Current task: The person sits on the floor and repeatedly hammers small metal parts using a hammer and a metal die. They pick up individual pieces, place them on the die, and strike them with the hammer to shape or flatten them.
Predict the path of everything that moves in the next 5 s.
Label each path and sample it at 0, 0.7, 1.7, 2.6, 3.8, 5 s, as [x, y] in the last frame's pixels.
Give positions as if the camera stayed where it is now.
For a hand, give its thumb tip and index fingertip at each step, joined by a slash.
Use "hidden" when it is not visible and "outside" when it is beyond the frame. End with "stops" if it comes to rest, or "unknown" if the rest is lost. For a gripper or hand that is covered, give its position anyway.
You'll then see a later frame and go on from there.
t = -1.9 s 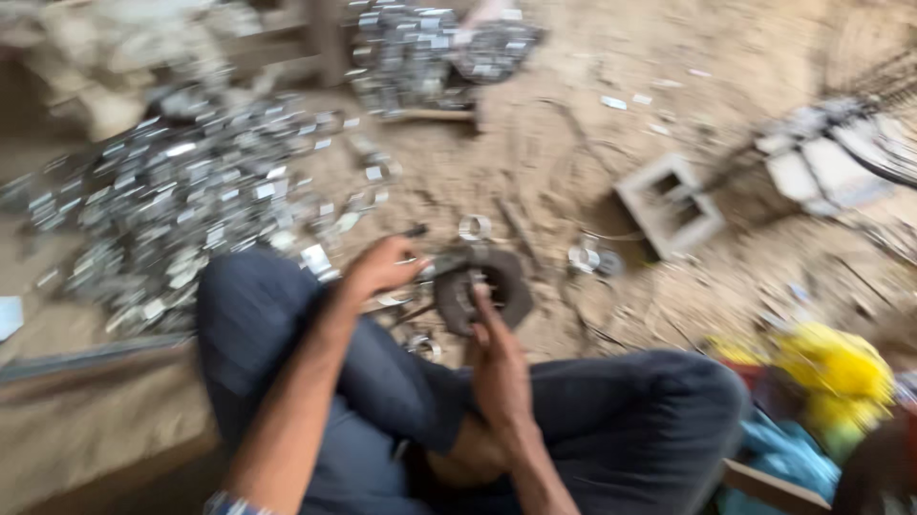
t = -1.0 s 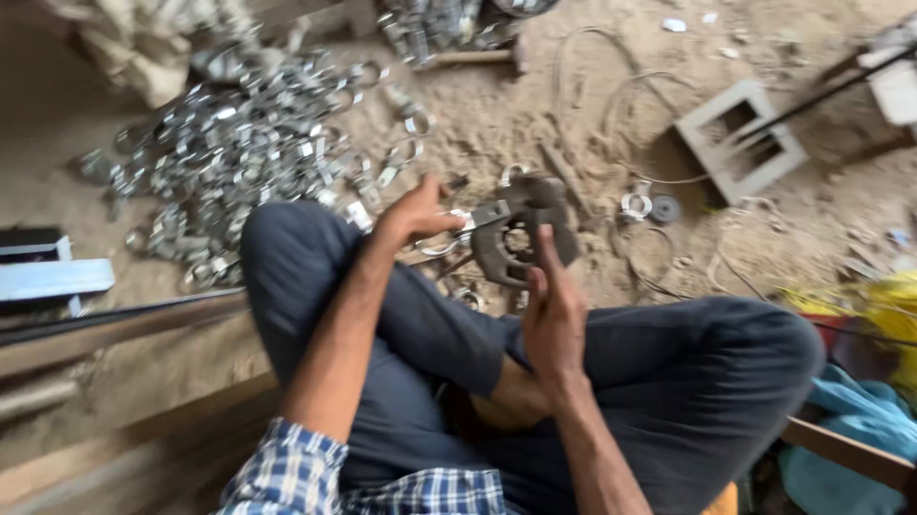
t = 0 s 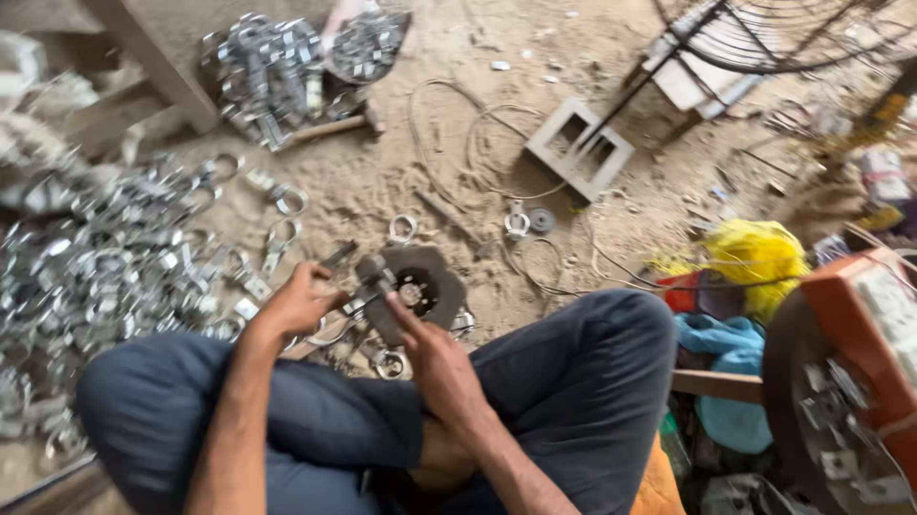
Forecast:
steel-handled hammer: [391, 300] [390, 310] [432, 297] [417, 299] [442, 286] [447, 292]
metal strap clamp with ring: [348, 309] [345, 305] [357, 300] [353, 304] [300, 256] [275, 243]
left hand: [347, 297]/[327, 276] [347, 293]/[338, 281] [354, 292]/[349, 285] [352, 293]/[349, 290] [312, 244]/[290, 237] [246, 237]/[256, 228]
right hand: [403, 337]/[396, 292] [409, 350]/[405, 301] [413, 342]/[408, 300] [414, 339]/[410, 295] [432, 332]/[429, 289] [428, 329]/[427, 286]

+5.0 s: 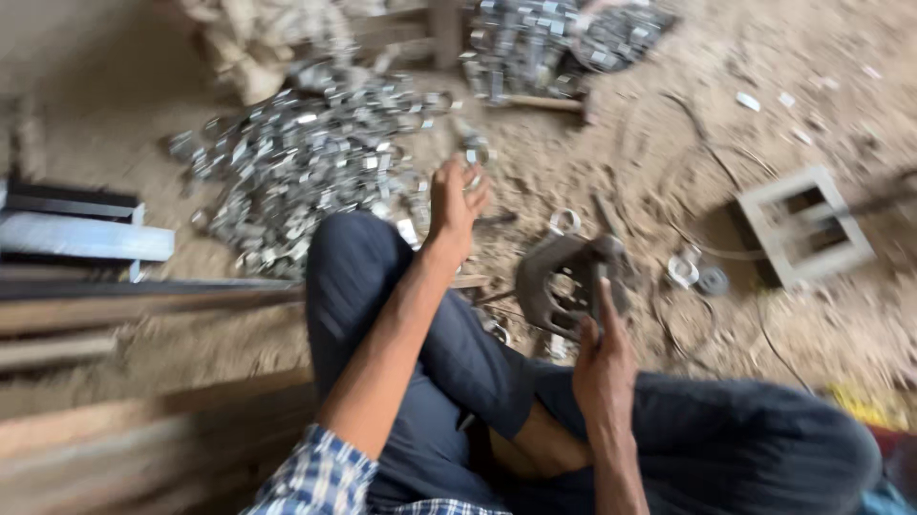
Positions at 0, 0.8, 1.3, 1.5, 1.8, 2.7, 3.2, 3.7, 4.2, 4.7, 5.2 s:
steel-handled hammer: [599, 290] [531, 333] stops
metal strap clamp with ring: [685, 267] [685, 267] [685, 267] [685, 267] [685, 267] [685, 267] [685, 267] [670, 244] [651, 236] [615, 274] [570, 274]
round grey disc with centre hole: [711, 280] [711, 280] [711, 280] [711, 280] [711, 280] hidden hidden [670, 269] [649, 276] [614, 287] [587, 276]
left hand: [455, 158]/[460, 154] [613, 269]/[621, 256] [610, 239]/[615, 228] [614, 232]/[622, 223] [604, 237]/[611, 226] [602, 224]/[606, 217] [600, 228]/[602, 222] [609, 218]/[612, 209] [581, 227]/[582, 221] [546, 269]/[554, 267] [541, 248]/[560, 262]
right hand: [582, 315]/[602, 275] [662, 313]/[656, 286] [771, 228]/[760, 227] [693, 271]/[698, 278] [711, 263]/[739, 248] [655, 250]/[670, 265] [651, 245]/[668, 257] [663, 243]/[681, 251] [653, 231]/[662, 227] [617, 266]/[629, 253] [583, 281]/[597, 260]

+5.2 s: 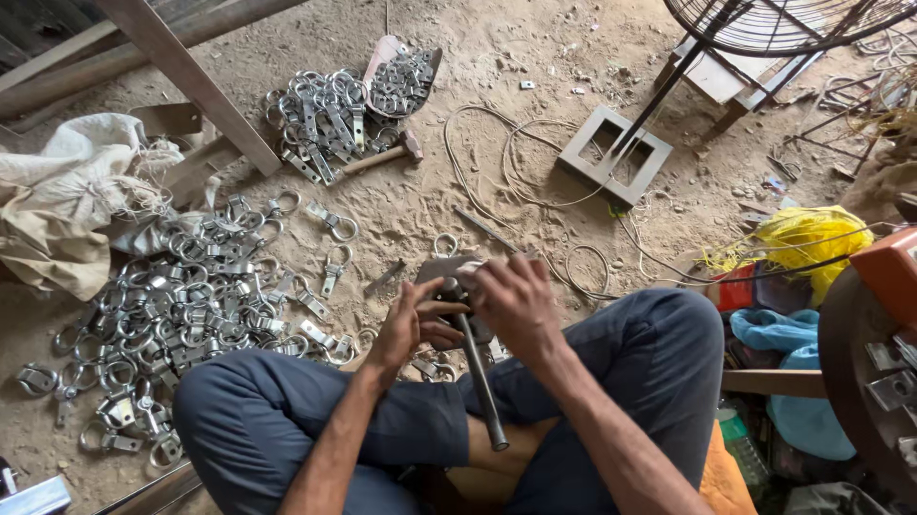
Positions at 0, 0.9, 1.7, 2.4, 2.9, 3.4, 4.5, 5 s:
metal strap clamp with ring: [461, 286] [401, 284] [422, 316] [425, 315] [430, 297] [434, 323] [433, 313] [444, 310]
round grey disc with centre hole: [480, 278] [519, 283] [454, 273] [453, 286] [490, 272] [472, 288] [488, 278] [479, 274]
left hand: [413, 285]/[446, 281] [382, 287]/[409, 273] [403, 281]/[433, 294] [428, 288]/[440, 292] [420, 293]/[434, 279] [432, 291]/[451, 284] [444, 314]/[449, 306] [462, 327]/[455, 308]
right hand: [467, 293]/[466, 269] [502, 254]/[502, 260] [454, 305]/[451, 293] [442, 329]/[432, 267] [482, 268]/[486, 268] [464, 293]/[473, 263] [478, 292]/[477, 269] [468, 283]/[496, 223]

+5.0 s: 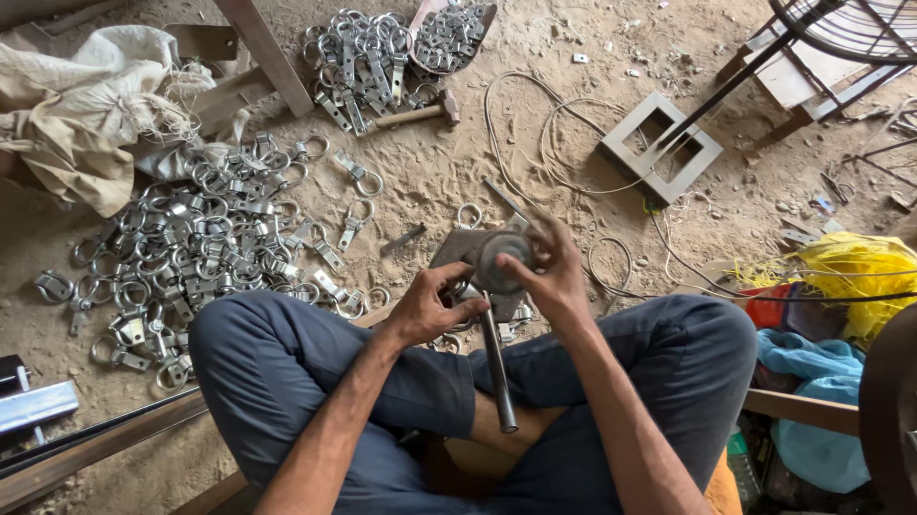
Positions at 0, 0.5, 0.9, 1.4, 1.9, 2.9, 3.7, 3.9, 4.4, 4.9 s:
metal strap clamp with ring: [461, 295] [459, 298] [463, 300] [467, 298] [465, 289] [471, 262] [466, 285] [475, 276] [477, 268] [481, 265]
round grey disc with centre hole: [506, 262] [487, 258] [494, 256] [503, 260] [504, 253] [535, 236] [510, 241] [524, 244] [522, 233] [522, 234]
left hand: [486, 308]/[480, 289] [482, 309]/[479, 298] [481, 312]/[478, 307] [476, 315]/[475, 305] [474, 302]/[476, 293] [468, 287]/[472, 281] [468, 302]/[472, 291] stops
right hand: [501, 264]/[535, 210] [486, 273]/[469, 241] [493, 268]/[476, 239] [492, 271]/[486, 228] [486, 272]/[484, 227] [547, 249]/[526, 211] [523, 273]/[513, 220] [527, 270]/[521, 230] [536, 246]/[527, 229] [532, 243]/[520, 229]

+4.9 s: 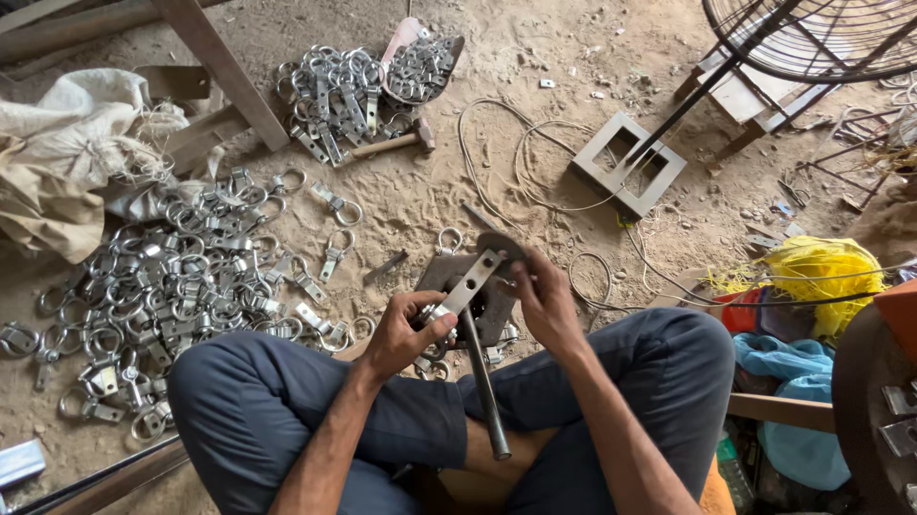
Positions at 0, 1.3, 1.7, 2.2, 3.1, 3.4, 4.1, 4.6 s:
metal strap clamp with ring: [464, 289] [443, 270] [450, 279] [458, 296] [449, 303] [427, 262] [444, 275] [557, 370]
round grey disc with centre hole: [503, 256] [512, 264] [471, 280] [478, 276] [477, 270] [512, 258] [546, 246] [540, 253]
left hand: [453, 321]/[459, 310] [444, 297]/[446, 285] [442, 288]/[450, 284] [455, 293]/[455, 303] [444, 296]/[452, 304] [419, 276]/[432, 280] [465, 310]/[431, 248] [563, 336]/[565, 368]
right hand: [513, 264]/[500, 251] [521, 267]/[508, 246] [458, 308]/[466, 256] [477, 305]/[462, 263] [474, 279]/[460, 245] [556, 245]/[502, 231] [567, 246]/[557, 220] [579, 285]/[538, 226]

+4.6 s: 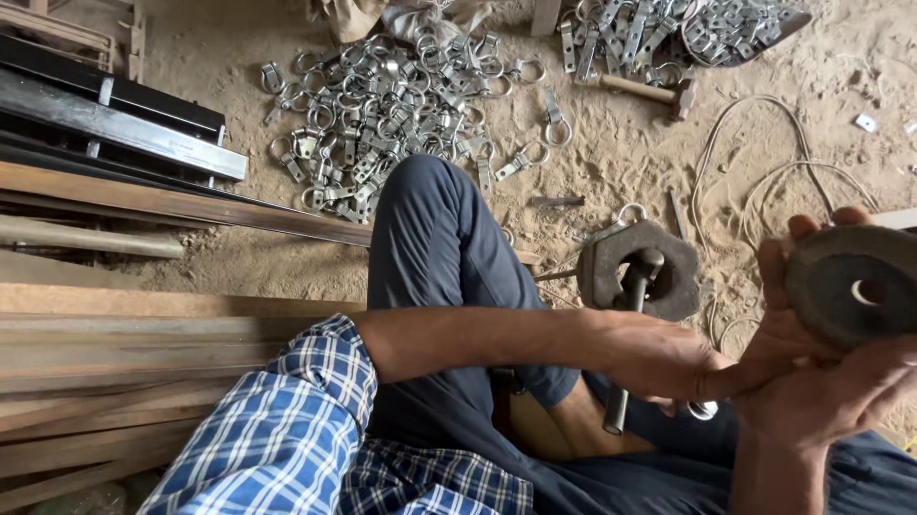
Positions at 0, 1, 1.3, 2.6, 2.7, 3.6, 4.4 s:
metal strap clamp with ring: [702, 405] [589, 209] [605, 221] hidden hidden [813, 349] [702, 324]
round grey disc with centre hole: [860, 286] [793, 306] [782, 304] [765, 306] [768, 307] [796, 315] [843, 321]
left hand: [749, 382]/[703, 409] [597, 187]/[573, 206] [611, 194]/[588, 217] [583, 213]/[581, 218] [575, 211]/[574, 215] [751, 432]/[785, 411] [683, 325]/[687, 308]
right hand: [899, 351]/[876, 258] [825, 311]/[816, 278] [809, 303]/[798, 277] [808, 306]/[777, 280] [805, 307]/[781, 280] [809, 313]/[773, 286] [795, 312]/[858, 309]

